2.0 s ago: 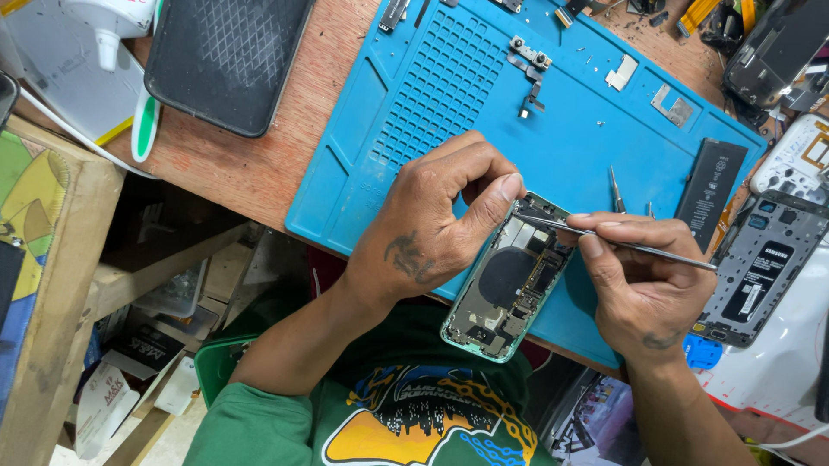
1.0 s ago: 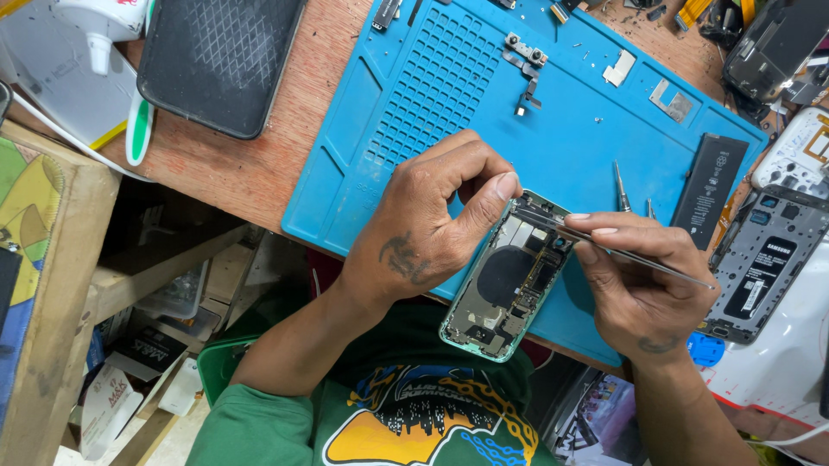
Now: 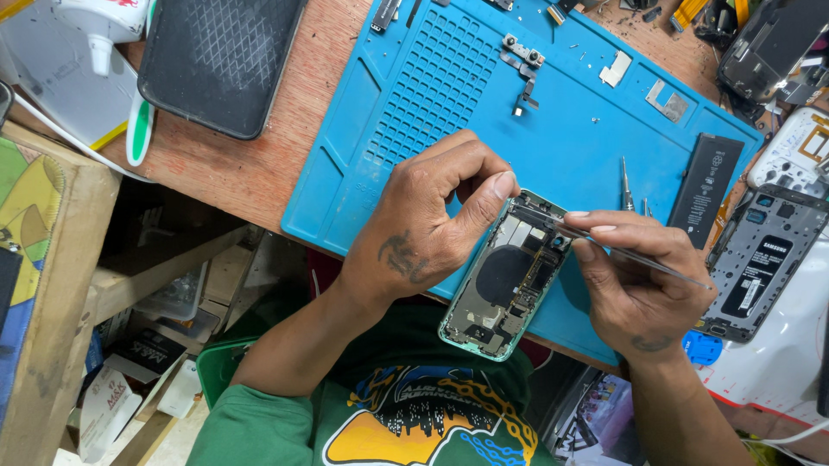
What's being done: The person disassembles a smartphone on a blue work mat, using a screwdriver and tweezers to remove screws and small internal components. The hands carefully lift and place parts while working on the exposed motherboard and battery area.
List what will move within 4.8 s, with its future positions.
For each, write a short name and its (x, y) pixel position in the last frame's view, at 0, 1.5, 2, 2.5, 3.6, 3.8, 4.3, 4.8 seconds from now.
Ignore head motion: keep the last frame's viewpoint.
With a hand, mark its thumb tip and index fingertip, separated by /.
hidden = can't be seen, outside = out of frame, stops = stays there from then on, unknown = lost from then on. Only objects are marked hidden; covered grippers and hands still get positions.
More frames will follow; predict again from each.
metal tweezers: (611, 249) (615, 249) (595, 265) stops
right hand: (580, 240)/(602, 233) (582, 242)/(608, 235) (560, 249)/(591, 242) stops

